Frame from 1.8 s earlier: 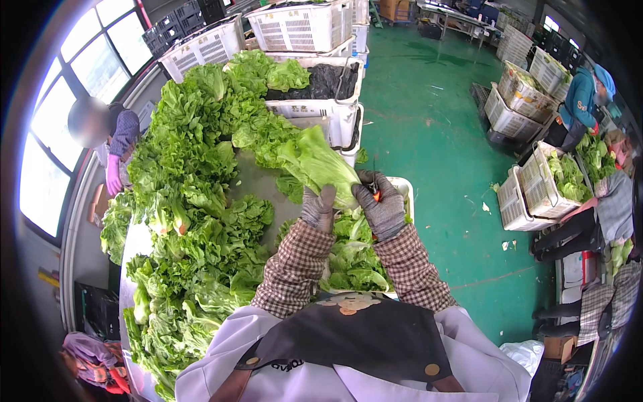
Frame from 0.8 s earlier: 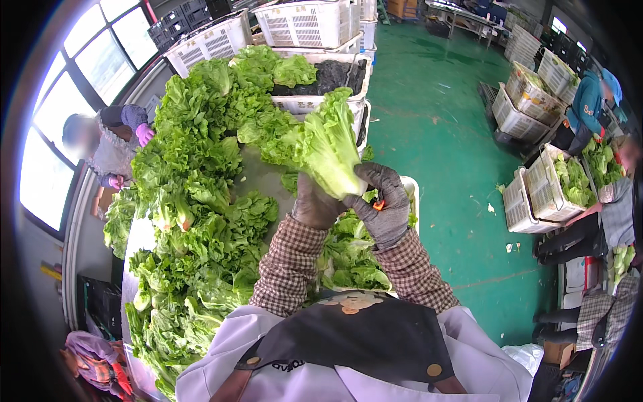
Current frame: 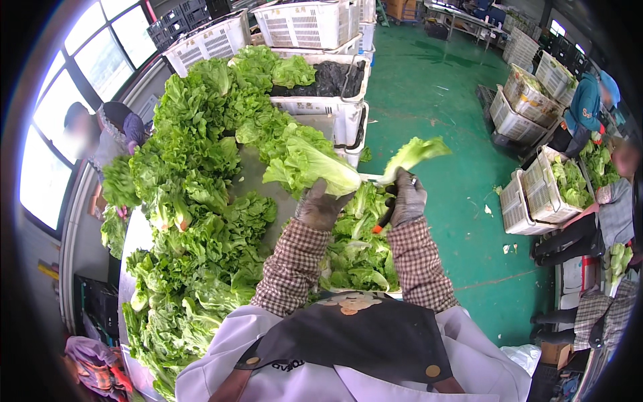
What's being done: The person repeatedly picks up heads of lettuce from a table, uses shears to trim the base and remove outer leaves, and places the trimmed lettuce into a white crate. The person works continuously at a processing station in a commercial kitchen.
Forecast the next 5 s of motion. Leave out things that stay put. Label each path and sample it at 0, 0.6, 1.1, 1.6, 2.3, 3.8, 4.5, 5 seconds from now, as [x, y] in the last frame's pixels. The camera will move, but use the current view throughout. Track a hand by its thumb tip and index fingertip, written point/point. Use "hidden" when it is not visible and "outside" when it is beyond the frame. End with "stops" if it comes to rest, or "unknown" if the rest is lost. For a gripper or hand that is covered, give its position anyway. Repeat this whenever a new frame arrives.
green lettuce head: [313, 167] [323, 173] [318, 163] [337, 159] [361, 159] [317, 158] [270, 207] [354, 149]
black and orange shears: [387, 209] [409, 192] [406, 190] [388, 196] [391, 193] [397, 202] [391, 210] [376, 208]
left hand: [325, 183]/[334, 167] [334, 190]/[342, 173] [330, 178]/[337, 160] [348, 189]/[348, 175] [360, 197]/[357, 173] [309, 171]/[323, 156] [260, 174]/[281, 150] [315, 162]/[330, 159]
right hand: [396, 170]/[397, 173] [421, 162]/[419, 168] [386, 178]/[400, 164] [368, 186]/[376, 174] [370, 187]/[383, 174] [409, 173]/[410, 177] [401, 173]/[397, 173] [361, 189]/[374, 169]

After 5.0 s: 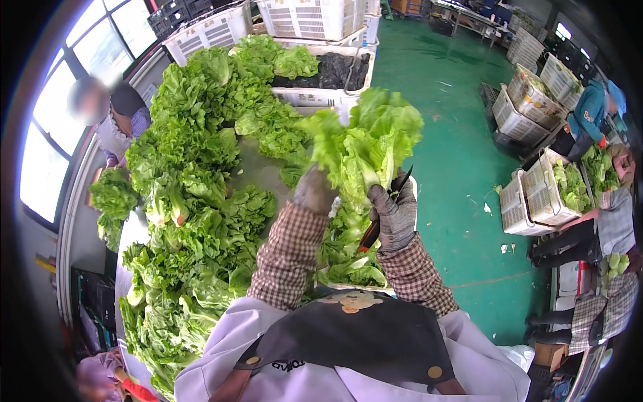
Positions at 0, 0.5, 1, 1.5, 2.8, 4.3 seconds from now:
green lettuce head: [364, 146] [360, 166] [342, 166] [345, 178] [326, 160] [330, 166]
black and orange shears: [385, 209] [377, 221] [391, 217] hidden [377, 234] [374, 231]
left hand: [321, 157]/[337, 154] [352, 198]/[348, 165] [336, 181]/[338, 167] [341, 190]/[361, 174] [298, 168]/[320, 157] [315, 180]/[342, 156]
right hand: [372, 189]/[384, 167] [388, 183]/[389, 170] [386, 174]/[389, 176] [370, 182]/[375, 176] [390, 194]/[374, 206] [387, 187]/[365, 188]

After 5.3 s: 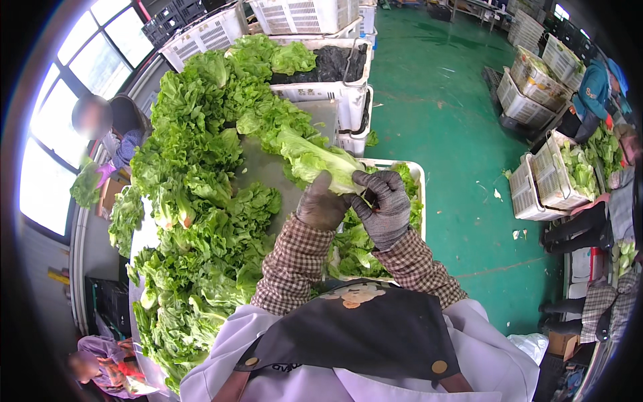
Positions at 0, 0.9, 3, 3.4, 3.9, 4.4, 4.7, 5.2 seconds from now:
green lettuce head: [321, 163] [332, 175] [164, 361] hidden hidden hidden hidden hidden
black and orange shears: [370, 203] [382, 206] hidden [358, 236] [341, 215] [300, 226] [341, 228] [377, 231]
green lettuce head: [280, 121] [280, 121] [280, 121] [280, 121] [280, 121] [280, 121] [288, 126] [296, 172]
small leafy lettuce piece: hidden hidden [307, 168] [307, 168] [307, 168] [307, 168] [307, 168] [305, 204]
left hand: [322, 174]/[340, 156] [324, 193]/[352, 160] [169, 367]/[155, 372] [195, 303]/[173, 291] [321, 293]/[315, 256] [288, 219]/[291, 211] [279, 137]/[271, 139] [264, 158]/[260, 159]
right hand: [351, 200]/[360, 180] [357, 206]/[376, 172] [367, 198]/[368, 205] [345, 239]/[349, 233] [325, 231]/[338, 207] [299, 244]/[295, 219] [333, 245]/[340, 224] [370, 236]/[378, 225]

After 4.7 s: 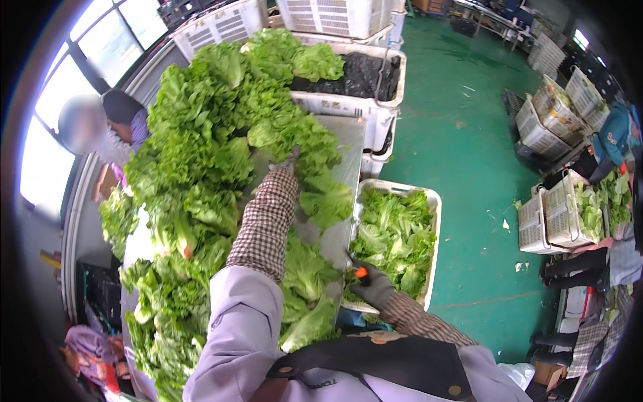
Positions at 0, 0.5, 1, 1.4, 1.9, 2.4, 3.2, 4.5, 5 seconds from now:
black and orange shears: [360, 271] [395, 273] [351, 220] [353, 211] [387, 216] [441, 224] [446, 228] [438, 257] [410, 248]
green lettuce head: [308, 144] [312, 198] [307, 210] [310, 206] [325, 211] [371, 195] [371, 172] [346, 187] [341, 165]
small leafy lettuce piece: [327, 201] [324, 243] [327, 254] [327, 254] hidden hidden hidden hidden hidden
left hand: [297, 156]/[288, 155] [278, 179]/[272, 176] [274, 197]/[267, 194] [275, 199]/[268, 195] [284, 198]/[278, 192] [338, 184]/[340, 165] [408, 242]/[411, 190] [338, 245]/[389, 187] [345, 254]/[358, 187]
right hand: [350, 289]/[359, 266] [387, 279]/[396, 266] [354, 229]/[358, 224] [352, 218]/[358, 219] [368, 245]/[370, 238] [421, 237]/[428, 201] [433, 223]/[437, 204] [437, 234]/[439, 224] [383, 250]/[408, 224]

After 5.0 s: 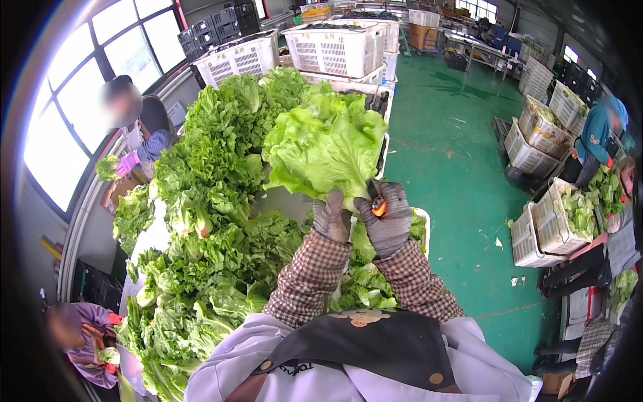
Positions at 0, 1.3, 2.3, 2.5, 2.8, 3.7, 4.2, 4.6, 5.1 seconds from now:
black and orange shears: [377, 203] [363, 218] [373, 216] [385, 215] [370, 220] [399, 214] [395, 215] [369, 211] [370, 229]
green lettuce head: [328, 149] [303, 165] [328, 167] [309, 175] [318, 164] [351, 163] [335, 171] [335, 177] [334, 178]
left hand: [328, 193]/[340, 167] [297, 180]/[338, 171] [305, 183]/[342, 169] [307, 187]/[337, 179] [309, 182]/[338, 173] [366, 206]/[337, 178] [317, 180]/[346, 180] [326, 183]/[360, 181] [329, 183]/[357, 180]
right hand: [357, 205]/[373, 185] [346, 219]/[357, 181] [358, 207]/[367, 201] [382, 194]/[381, 199] [364, 206]/[362, 196] [376, 204]/[394, 186] [379, 210]/[395, 191] [358, 211]/[381, 182] [381, 200]/[373, 192]

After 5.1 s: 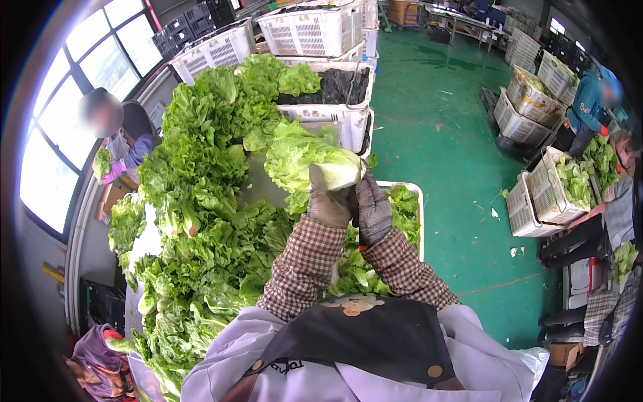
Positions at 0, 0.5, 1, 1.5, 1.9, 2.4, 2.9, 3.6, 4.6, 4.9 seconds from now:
black and orange shears: [357, 211] [374, 209] [374, 200] [377, 211] [393, 180] [436, 171] [339, 196] [345, 192] [382, 229] [410, 195]
green lettuce head: [313, 161] [312, 140] [328, 142] [276, 152] [339, 151] [278, 161] [301, 158] [307, 162] [285, 158] [281, 173]
left hand: [308, 166]/[339, 161] [309, 175]/[349, 154] [314, 177]/[354, 155] [277, 178]/[310, 153] [343, 194]/[324, 153] [266, 176]/[296, 166] [285, 164]/[320, 159] [290, 166]/[324, 160] [283, 185]/[299, 156] [270, 215]/[299, 169]
right hand: [365, 179]/[356, 171] [392, 172]/[364, 176] [358, 189]/[363, 176] [378, 179]/[379, 182] [372, 170]/[386, 154] [416, 165]/[442, 148] [329, 206]/[343, 163] [338, 201]/[344, 166] [386, 181]/[388, 168] [403, 185]/[424, 170]

